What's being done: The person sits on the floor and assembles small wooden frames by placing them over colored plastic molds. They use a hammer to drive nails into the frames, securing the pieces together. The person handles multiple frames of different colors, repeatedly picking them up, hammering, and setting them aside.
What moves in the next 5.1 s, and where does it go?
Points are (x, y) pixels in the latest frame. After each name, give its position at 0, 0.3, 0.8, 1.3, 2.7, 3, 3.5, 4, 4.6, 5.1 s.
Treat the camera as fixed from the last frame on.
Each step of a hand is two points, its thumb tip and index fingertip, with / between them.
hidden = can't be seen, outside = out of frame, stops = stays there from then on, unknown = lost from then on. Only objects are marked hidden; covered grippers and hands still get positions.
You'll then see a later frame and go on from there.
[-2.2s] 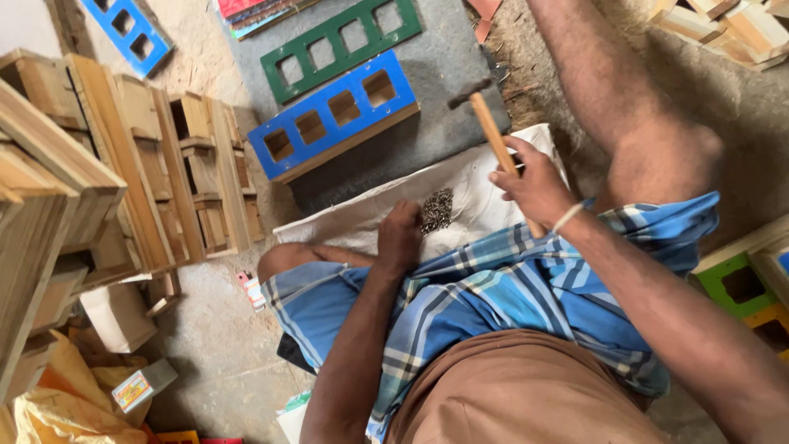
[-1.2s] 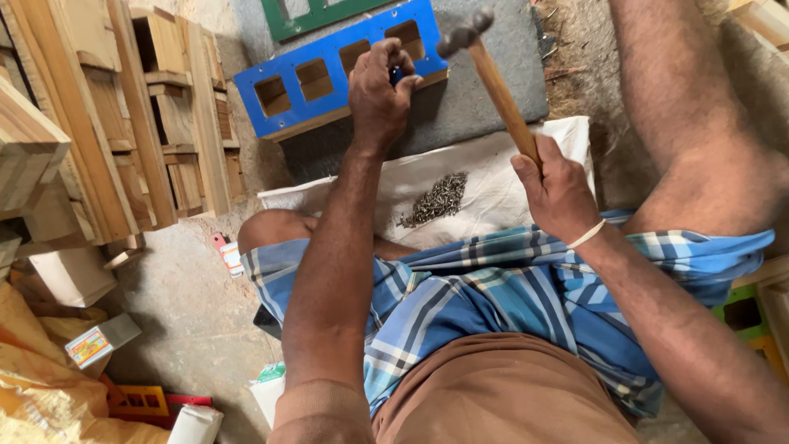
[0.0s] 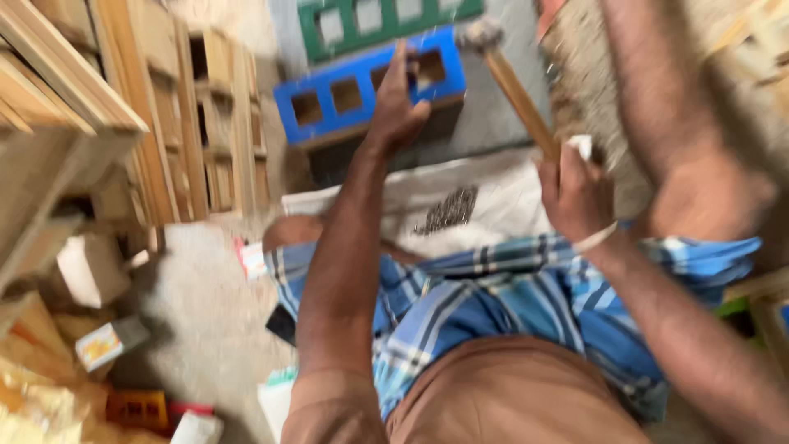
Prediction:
hammer with wooden handle: (524, 111) (537, 172) (522, 156) (522, 167) (418, 152) (569, 135) (415, 152) (544, 176) (534, 160) (496, 151)
wooden box with blue four-hole top: (369, 91) (376, 88) (409, 76) (399, 81) (402, 84) (403, 86) (400, 83) (401, 83) (372, 121) (372, 121)
left hand: (420, 102)/(402, 45) (330, 131)/(300, 48) (367, 128)/(334, 64) (444, 195)/(445, 189) (369, 129)/(345, 107) (342, 124)/(307, 105) (341, 126)/(308, 109) (431, 99)/(415, 37) (419, 171)/(393, 149) (445, 203)/(455, 195)
right hand: (539, 169)/(550, 169) (537, 202)/(534, 218) (511, 179)/(510, 193) (511, 191)/(519, 208) (452, 190)/(466, 181) (482, 181)/(485, 169) (455, 187)/(467, 170) (536, 212)/(538, 224) (523, 190)/(525, 205) (497, 190)/(503, 204)

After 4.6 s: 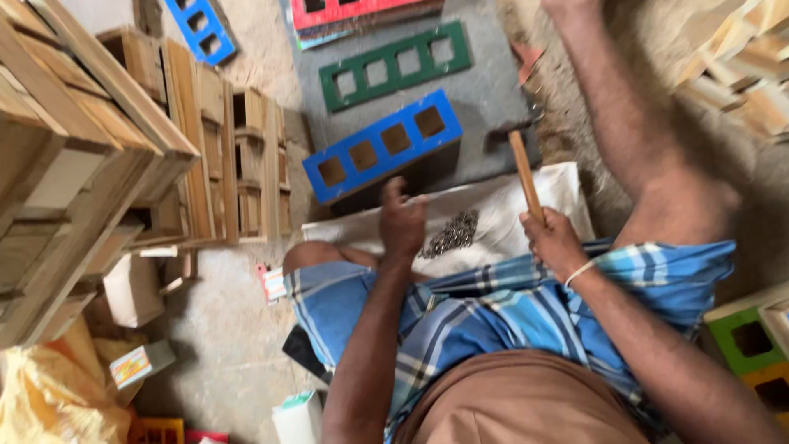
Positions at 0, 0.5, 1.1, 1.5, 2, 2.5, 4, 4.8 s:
hammer with wooden handle: (528, 185) (492, 179) (498, 183) (500, 183) (491, 180) (506, 178) (504, 198) (507, 202)
wooden box with blue four-hole top: (382, 148) (382, 148) (382, 148) (382, 148) (364, 150) (361, 152) (422, 124) (410, 132)
left hand: (424, 201)/(400, 183) (450, 230)/(459, 222) (436, 212)/(436, 200) (424, 158)/(414, 133) (430, 157)/(415, 133) (422, 160)/(399, 117) (387, 175)/(359, 128) (461, 226)/(464, 219)
right hand: (520, 212)/(524, 227) (496, 213)/(503, 227) (498, 213)/(502, 227) (502, 214)/(502, 227) (504, 218)/(516, 216) (512, 208)/(525, 202) (494, 225)/(500, 232) (502, 230)/(511, 243)

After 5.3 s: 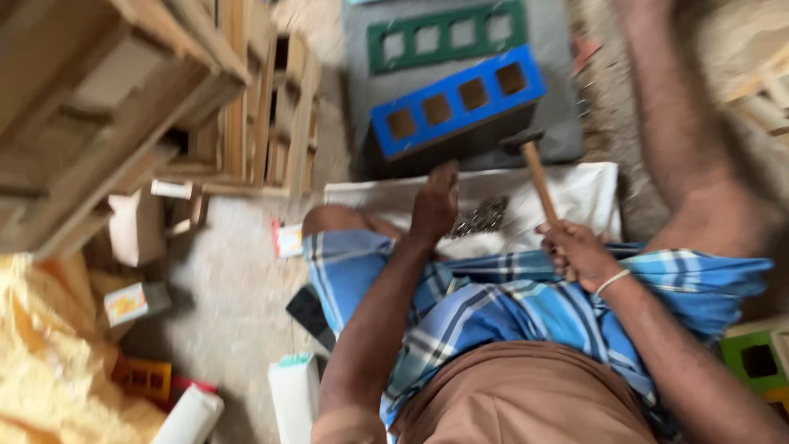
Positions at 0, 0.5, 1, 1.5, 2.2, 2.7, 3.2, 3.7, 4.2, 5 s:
hammer with wooden handle: (544, 195) (511, 188) (463, 169) (471, 151) (550, 183) (560, 203) (570, 224) (570, 224) (570, 224) (590, 203)
wooden box with blue four-hole top: (457, 105) (456, 102) (457, 103) (455, 104) (454, 104) (590, 160) outside outside outside (779, 344)
plain rectangular wooden box: hidden hidden hidden hidden hidden hidden hidden hidden outside (433, 113)
left hand: (453, 183)/(454, 172) (415, 148)/(401, 124) (414, 147)/(399, 125) (391, 143)/(376, 144) (406, 154)/(368, 108) (525, 275)/(566, 262) (451, 245)/(433, 196) (453, 238)/(448, 189) outside (450, 134)/(446, 122)
right hand: (541, 226)/(539, 236) (528, 231)/(530, 246) (494, 205)/(509, 202) (506, 192)/(513, 183) (568, 230)/(573, 222) (584, 158)/(544, 162) outside (750, 409)/outside unknown

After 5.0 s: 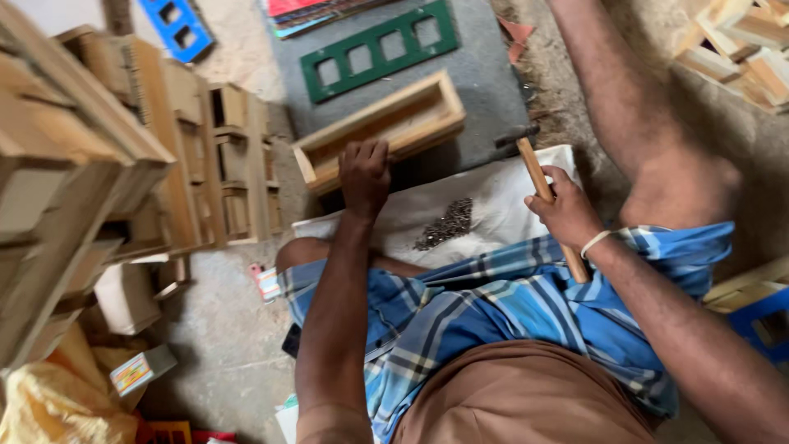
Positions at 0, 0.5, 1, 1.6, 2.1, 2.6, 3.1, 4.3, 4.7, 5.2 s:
hammer with wooden handle: (544, 195) (544, 191) (540, 195) (531, 157) (548, 178) (512, 155) (553, 210) (564, 224) (564, 224) (540, 184)
plain rectangular wooden box: (378, 132) (376, 143) (353, 88) (370, 90) (375, 133) (387, 131) (390, 135) (376, 131) stops
green four-hole plastic plate: (378, 52) (378, 52) (378, 52) (378, 52) (378, 52) (378, 52) (377, 50) (368, 122) stops
left hand: (395, 151)/(389, 140) (300, 173)/(291, 174) (285, 62)/(258, 31) (334, 62)/(307, 26) (316, 165)/(299, 169) (324, 167)/(305, 164) (372, 103)/(356, 41) (327, 176)/(310, 166) (330, 175)/(301, 160) (457, 226)/(461, 217)
right hand: (522, 202)/(534, 174) (523, 197)/(532, 172) (519, 192)/(528, 163) (516, 158)/(515, 149) (537, 166)/(536, 175) (503, 160)/(507, 170) (539, 213)/(543, 205) (446, 119)/(445, 111) (453, 134)/(456, 98) (530, 215)/(536, 189)

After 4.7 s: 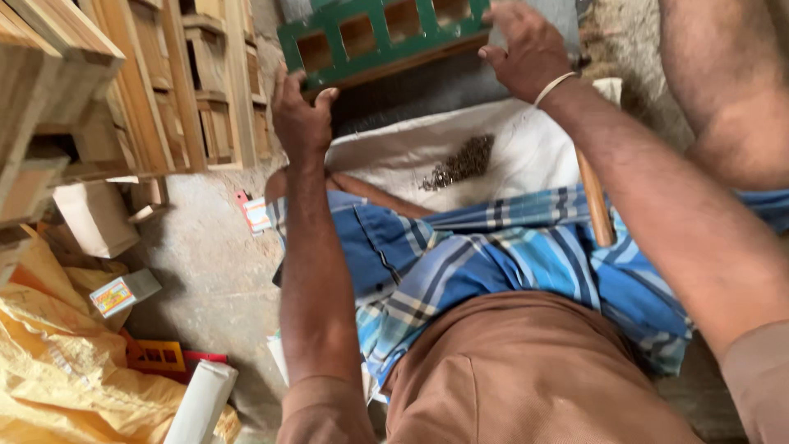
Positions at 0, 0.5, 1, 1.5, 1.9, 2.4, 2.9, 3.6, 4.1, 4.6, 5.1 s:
hammer with wooden handle: (589, 173) (572, 119) (559, 109) (560, 111) (535, 76) (539, 64) (548, 39) (534, 117) (537, 127) (536, 124) (515, 125)
plain rectangular wooden box: (387, 39) (383, 39) (383, 39) (383, 39) (381, 39) (382, 33) (386, 36) (422, 28) (420, 37) (420, 37) (416, 24)
green four-hole plastic plate: (385, 27) (381, 27) (381, 27) (381, 27) (379, 29) (379, 24) (383, 24) (420, 11) stops
left hand: (330, 88)/(295, 65) (471, 160)/(476, 151) (440, 71)/(440, 63) (459, 34)/outside (462, 40)/(444, 1) (436, 45)/outside (433, 30)/outside (365, 87)/(338, 6) (473, 157)/(474, 151) (439, 134)/(438, 128) (367, 80)/(351, 54)
right hand: (484, 47)/outside (556, 155)/(567, 125) (556, 137)/(553, 127) (566, 144)/(548, 147) (546, 129)/(559, 122) (568, 108)/(582, 118) (561, 111)/(579, 115) (516, 147)/(523, 160) (521, 156)/(526, 170) (525, 164)/(531, 177) (523, 173)/(530, 190)

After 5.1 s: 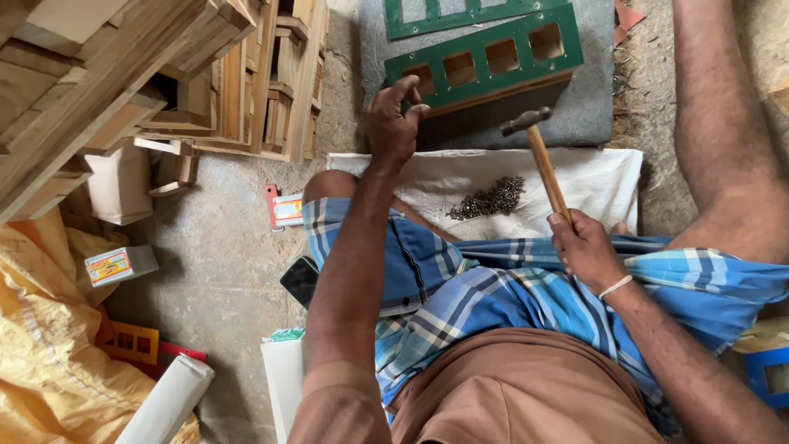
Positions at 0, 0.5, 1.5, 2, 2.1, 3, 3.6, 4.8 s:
hammer with wooden handle: (547, 175) (486, 133) (529, 191) (557, 181) (558, 180) (556, 182) (497, 143) (509, 118)
plain rectangular wooden box: (485, 67) (481, 69) (470, 84) (482, 74) stops
left hand: (420, 108)/(414, 81) (425, 112)/(416, 83) (409, 113)/(413, 93) (481, 208)/(486, 195) (491, 208)/(494, 203) (418, 117)/(413, 95) (428, 115)/(414, 84) (403, 103)/(368, 88)
right hand: (551, 219)/(554, 236) (506, 188)/(516, 180) (531, 228)/(524, 230) (539, 207)/(540, 221) (538, 205)/(538, 218) (548, 218)/(542, 229) (513, 195)/(520, 192) (527, 176)/(541, 161)

